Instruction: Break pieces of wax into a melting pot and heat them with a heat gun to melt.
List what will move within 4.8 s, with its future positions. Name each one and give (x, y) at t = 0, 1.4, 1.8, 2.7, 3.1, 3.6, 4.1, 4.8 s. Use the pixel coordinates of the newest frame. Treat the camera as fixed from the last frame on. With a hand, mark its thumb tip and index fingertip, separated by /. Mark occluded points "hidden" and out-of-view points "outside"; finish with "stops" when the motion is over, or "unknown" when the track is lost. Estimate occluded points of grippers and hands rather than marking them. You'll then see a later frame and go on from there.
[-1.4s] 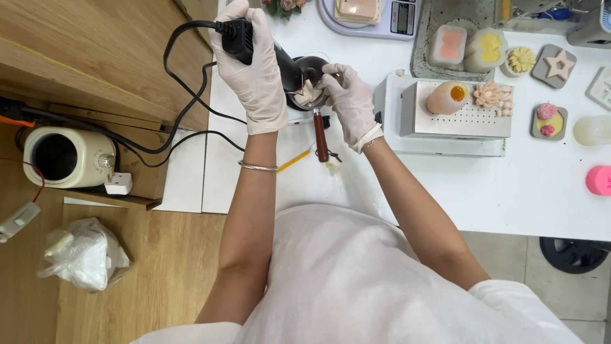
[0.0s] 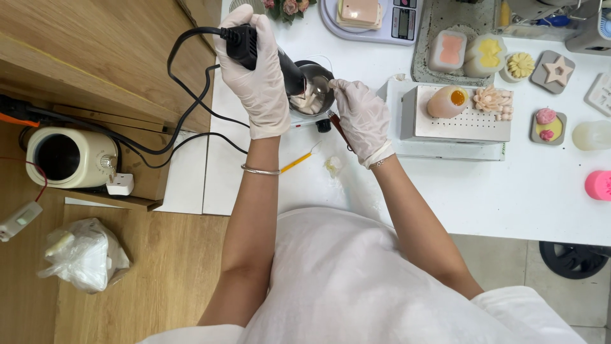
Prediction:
metal spoon: (323, 87) (320, 91) (329, 86) (325, 89) (324, 87) (323, 87) (327, 85) (343, 72)
left hand: (263, 23)/(248, 15) (261, 22)/(244, 11) (273, 21)/(261, 19) (284, 23)/(269, 12) (283, 23)/(267, 11) (282, 22)/(266, 9) (284, 22)/(268, 9) (277, 20)/(259, 12)
right hand: (336, 95)/(334, 86) (337, 100)/(335, 91) (342, 98)/(338, 90) (340, 96)/(337, 87) (337, 91)/(334, 84) (334, 90)/(333, 82) (342, 93)/(335, 83) (356, 94)/(351, 77)

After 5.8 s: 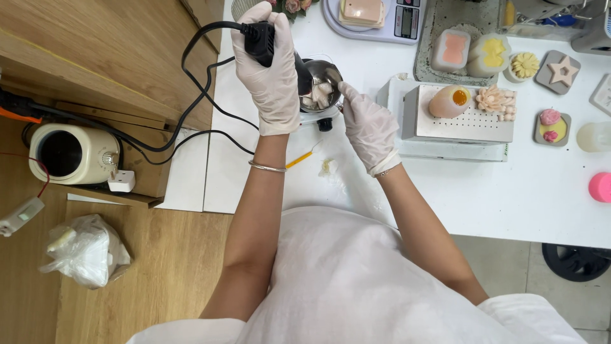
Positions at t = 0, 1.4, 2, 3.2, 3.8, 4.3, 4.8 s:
black heat gun: (278, 57) (278, 58) (275, 58) (268, 49) (271, 44) stops
steel melting pot with wooden handle: (319, 87) (323, 86) (315, 90) (307, 76) stops
metal spoon: (336, 81) (326, 96) (326, 96) (319, 74) (330, 59) (324, 54) (329, 59)
left hand: (283, 22)/(267, 11) (282, 22)/(266, 11) (277, 21)/(261, 11) (272, 13)/(255, 2) (272, 7)/outside stops
right hand: (347, 101)/(343, 84) (337, 137)/(346, 125) (316, 144)/(328, 95) (323, 81)/(324, 67) (333, 71)/(330, 52) (332, 75)/(324, 58) (343, 64)/(337, 51)

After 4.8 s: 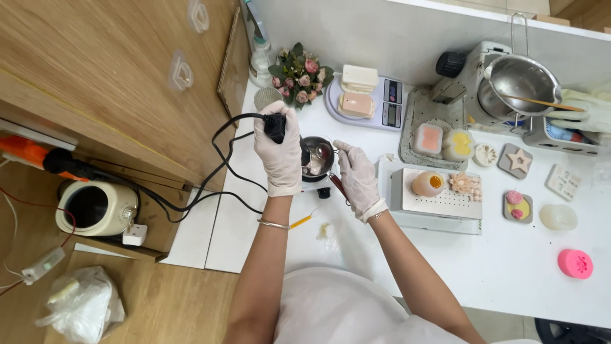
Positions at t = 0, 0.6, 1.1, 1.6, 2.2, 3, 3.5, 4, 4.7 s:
metal spoon: (332, 151) (328, 153) (323, 162) (326, 163) (325, 176) (324, 169) (320, 168) (328, 170) (326, 169)
left hand: (292, 113)/(282, 106) (283, 114)/(273, 107) (285, 117)/(274, 110) (285, 116)/(274, 109) (286, 117)/(275, 112) (288, 120)/(277, 112) (285, 121)/(273, 116) (289, 122)/(278, 114) (290, 123)/(278, 115)
right hand: (343, 153)/(338, 143) (340, 154)/(335, 146) (334, 157)/(329, 155) (343, 158)/(334, 156) (339, 176)/(333, 170) (333, 175)/(329, 163) (331, 176)/(327, 164) (338, 175)/(336, 164) (336, 176)/(334, 165)

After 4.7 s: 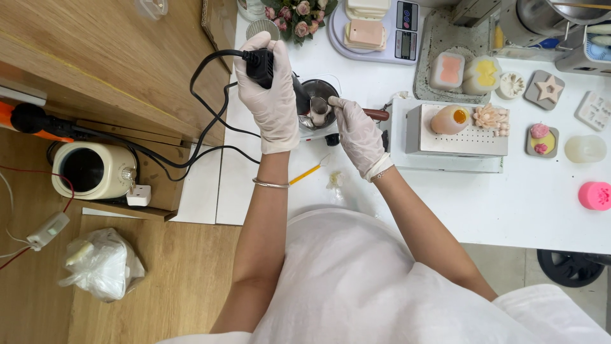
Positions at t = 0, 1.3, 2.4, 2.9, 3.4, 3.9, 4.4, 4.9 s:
black heat gun: (278, 81) (289, 83) (292, 81) (291, 80) (291, 81) (287, 81) (281, 82) (282, 82)
metal spoon: (326, 104) (344, 101) (341, 103) (341, 104) (341, 104) (327, 105) stops
left hand: (281, 47)/(266, 37) (293, 51)/(280, 41) (297, 48)/(283, 38) (297, 49)/(283, 38) (296, 48)/(283, 39) (291, 49)/(278, 40) (283, 50)/(268, 40) (285, 50)/(270, 39)
right hand: (338, 113)/(334, 100) (356, 109)/(353, 94) (353, 111)/(349, 95) (353, 112)/(350, 96) (351, 113)/(350, 97) (334, 115)/(331, 100) stops

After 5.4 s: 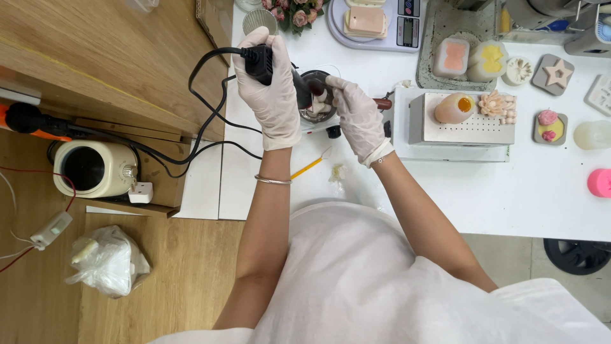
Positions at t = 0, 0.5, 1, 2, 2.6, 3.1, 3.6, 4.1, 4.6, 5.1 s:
metal spoon: (323, 87) (320, 95) (331, 96) (332, 96) (327, 96) (326, 96) (330, 94) (335, 94) (328, 94) (334, 96)
right hand: (337, 96)/(330, 82) (333, 104)/(327, 91) (343, 106)/(336, 92) (346, 109)/(341, 92) (337, 107)/(333, 93) (335, 105)/(333, 92) (341, 98)/(338, 85) (348, 99)/(342, 88) (339, 107)/(333, 88) (345, 108)/(340, 94)

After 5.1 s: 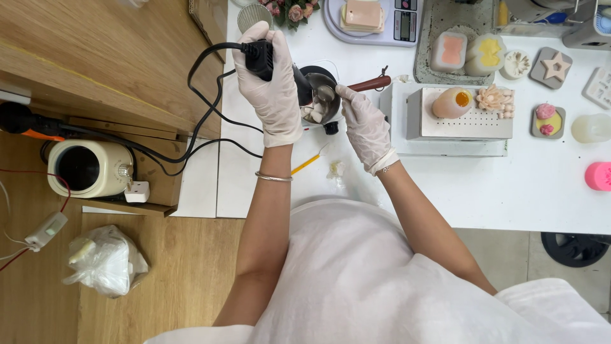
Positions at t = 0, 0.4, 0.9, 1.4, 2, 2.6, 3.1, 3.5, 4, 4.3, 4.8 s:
right hand: (344, 105)/(339, 90) (339, 102)/(335, 87) (339, 99)/(334, 86) (337, 104)/(333, 91) (339, 106)/(334, 95) (342, 104)/(336, 92) (340, 103)/(332, 88) (336, 102)/(329, 90) (358, 95)/(351, 84) (363, 94)/(352, 91) (351, 101)/(345, 85)

